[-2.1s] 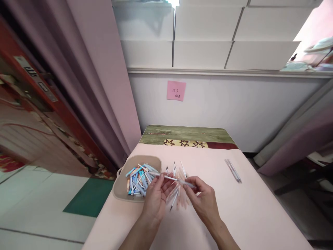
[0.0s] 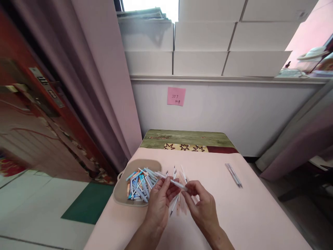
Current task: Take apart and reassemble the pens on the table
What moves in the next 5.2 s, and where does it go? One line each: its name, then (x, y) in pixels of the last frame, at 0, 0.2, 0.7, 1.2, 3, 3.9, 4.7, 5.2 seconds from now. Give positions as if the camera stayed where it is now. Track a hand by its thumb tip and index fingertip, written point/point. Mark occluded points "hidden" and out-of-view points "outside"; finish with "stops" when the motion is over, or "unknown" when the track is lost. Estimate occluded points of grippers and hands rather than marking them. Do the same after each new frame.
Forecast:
translucent pen front with refill: (164, 177) (165, 177) (165, 178) (169, 180) (229, 169) stops
gray pen barrel: (180, 185) (180, 186) (181, 187) (183, 192) (234, 181) stops
white pen refill: hidden hidden (185, 172) (185, 172) (182, 178) (176, 200) (214, 195) (208, 194)
left hand: (172, 178)/(171, 179) (173, 178)/(172, 179) (174, 179)/(173, 179) (180, 182)/(179, 182) (160, 206)/(165, 204) (180, 204)/(182, 206) (178, 182)/(180, 180) (184, 179)/(184, 181)
right hand: (184, 191)/(186, 189) (186, 189)/(186, 193) (184, 191)/(185, 188) (187, 196)/(185, 195) (185, 171)/(185, 171) (178, 208)/(181, 211) (209, 201)/(209, 201) (212, 203)/(211, 209)

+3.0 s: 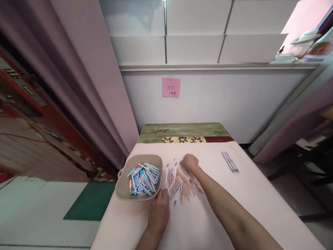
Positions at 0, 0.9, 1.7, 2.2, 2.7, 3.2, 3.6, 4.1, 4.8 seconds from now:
white pen refill: (183, 169) (180, 190) (216, 182) (210, 182) (203, 189) (191, 202) (162, 193) (168, 206) (166, 186)
translucent peach pen front: hidden hidden hidden (181, 169) (179, 178) (174, 189) (151, 189) (158, 195) (153, 185)
left hand: (164, 198)/(168, 195) (184, 194)/(185, 195) (179, 174)/(180, 172) (185, 170)/(186, 172) (181, 178)/(180, 177) (182, 193)/(179, 190) (155, 190)/(155, 187) (165, 201)/(165, 197) (161, 187)/(160, 181)
right hand: (185, 163)/(185, 162) (182, 198)/(185, 200) (211, 188)/(210, 188) (214, 190)/(213, 195) (212, 196)/(211, 199) (197, 203)/(197, 203) (191, 193)/(191, 182) (201, 181)/(199, 183) (197, 192)/(196, 194)

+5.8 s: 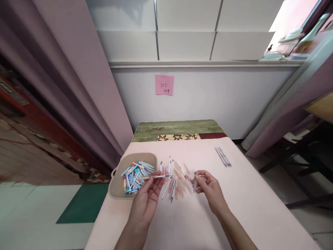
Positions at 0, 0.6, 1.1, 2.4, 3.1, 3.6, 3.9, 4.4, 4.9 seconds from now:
translucent peach pen front: (147, 178) (150, 177) (152, 174) (160, 174) (162, 176) (162, 176) (162, 174) (176, 173) (217, 151)
pale gray pen barrel: (195, 184) (188, 183) (183, 182) (177, 181) (179, 184) (178, 184) (180, 184) (184, 183) (220, 159)
left hand: (153, 178)/(154, 173) (158, 177)/(158, 173) (160, 175)/(160, 172) (169, 175)/(167, 175) (171, 177)/(169, 176) (173, 178)/(172, 176) (174, 177)/(172, 175) (181, 179)/(175, 172) (169, 204)/(168, 198)
right hand: (196, 175)/(196, 177) (187, 185)/(185, 183) (183, 183)/(180, 181) (183, 181)/(183, 191) (181, 187)/(182, 185) (184, 186)/(184, 194) (182, 189)/(185, 188) (190, 185)/(188, 185) (222, 161)/(223, 162)

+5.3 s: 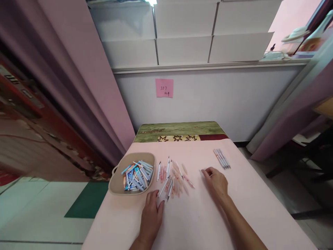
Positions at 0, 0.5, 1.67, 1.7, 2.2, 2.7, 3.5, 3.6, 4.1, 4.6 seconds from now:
white pen refill: (180, 171) hidden hidden hidden hidden (180, 172) (196, 167) (197, 167) (198, 166) (195, 168)
left hand: (161, 201)/(161, 193) (165, 198)/(166, 189) (144, 185)/(148, 176) (144, 185)/(148, 176) (162, 186)/(166, 183) (157, 186)/(160, 183) (167, 188)/(168, 189) (167, 184)/(169, 183) (176, 175)/(178, 178) (171, 183)/(169, 182)
right hand: (206, 170)/(207, 174) (195, 178)/(195, 181) (194, 180)/(194, 183) (194, 180)/(194, 183) (187, 178)/(186, 179) (178, 168)/(181, 165) (200, 175)/(200, 173) stops

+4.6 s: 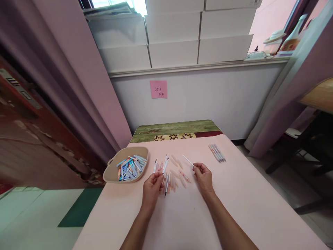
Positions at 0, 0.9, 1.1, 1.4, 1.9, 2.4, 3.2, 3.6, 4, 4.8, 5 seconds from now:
white pen refill: (188, 160) (187, 168) (188, 168) (189, 168) (184, 177) (159, 197) (156, 199) (157, 195) (154, 186) stops
translucent pink pen front: hidden hidden hidden hidden (164, 180) (155, 188) (148, 193) (154, 194) (150, 183) (150, 180) (148, 181)
left hand: (164, 176)/(163, 176) (173, 171)/(174, 176) (174, 173)/(177, 176) (178, 174)/(180, 177) (163, 174)/(166, 174) (152, 183)/(153, 183) (144, 189)/(147, 188) (159, 196)/(160, 194) (151, 184)/(152, 181) stops
right hand: (194, 167)/(194, 166) (193, 167)/(194, 165) (195, 166)/(195, 164) (195, 165)/(195, 165) (195, 172)/(195, 173) (165, 200)/(163, 198) (162, 202)/(158, 201) (161, 199)/(162, 186) (189, 173)/(189, 172) (187, 175)/(186, 178) (186, 166)/(185, 168)

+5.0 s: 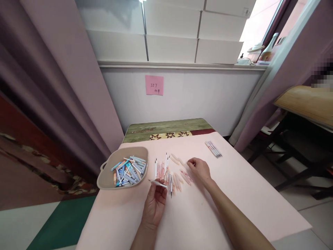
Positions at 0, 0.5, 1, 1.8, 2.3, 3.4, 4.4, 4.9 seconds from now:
white pen refill: (161, 185) (161, 187) (163, 185) (173, 182) (176, 183) (163, 185) (173, 187) (172, 190)
translucent pink pen front: (154, 182) (153, 184) (155, 182) (160, 184) (161, 184) (150, 188) (159, 188) (158, 189)
translucent pink pen barrel: hidden (176, 160) (178, 163) (194, 184) (198, 183) (188, 173) (191, 188) (190, 192)
left hand: (156, 184)/(157, 180) (156, 185)/(156, 183) (158, 184)/(159, 181) (165, 184)/(167, 182) (166, 184)/(168, 182) (155, 187)/(157, 184) (165, 187)/(166, 187) (164, 187)/(165, 187)
right hand: (190, 163)/(188, 165) (181, 162)/(181, 165) (186, 163)/(187, 165) (194, 186)/(193, 182) (201, 185)/(199, 181) (193, 179)/(192, 178) (192, 191)/(189, 186) (190, 196)/(188, 190)

